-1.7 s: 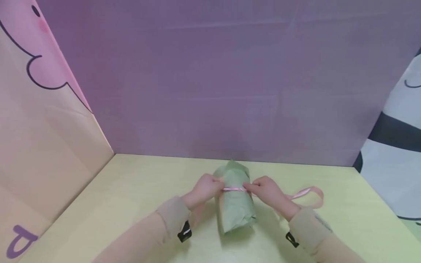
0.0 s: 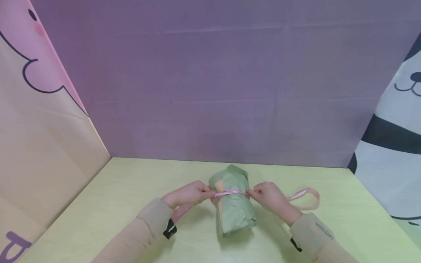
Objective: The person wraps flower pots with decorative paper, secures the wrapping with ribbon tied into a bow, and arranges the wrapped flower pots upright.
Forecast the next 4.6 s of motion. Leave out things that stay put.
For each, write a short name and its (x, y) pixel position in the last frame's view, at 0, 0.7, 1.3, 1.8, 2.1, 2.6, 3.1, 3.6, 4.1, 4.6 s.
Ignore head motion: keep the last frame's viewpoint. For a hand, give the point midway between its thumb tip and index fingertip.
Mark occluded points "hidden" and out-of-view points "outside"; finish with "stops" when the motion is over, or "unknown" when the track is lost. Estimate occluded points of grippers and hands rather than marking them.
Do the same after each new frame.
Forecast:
pink satin ribbon: (232, 192) (233, 193) (237, 192) (234, 194) (233, 193) (237, 194) (242, 193) (239, 193) (234, 192) (234, 191)
left hand: (216, 199) (214, 193) (219, 173) (217, 177) (217, 177) (219, 178) (222, 180) stops
right hand: (255, 195) (253, 195) (256, 195) (254, 197) (254, 198) (264, 200) (281, 188) (244, 174) (223, 171) (239, 161)

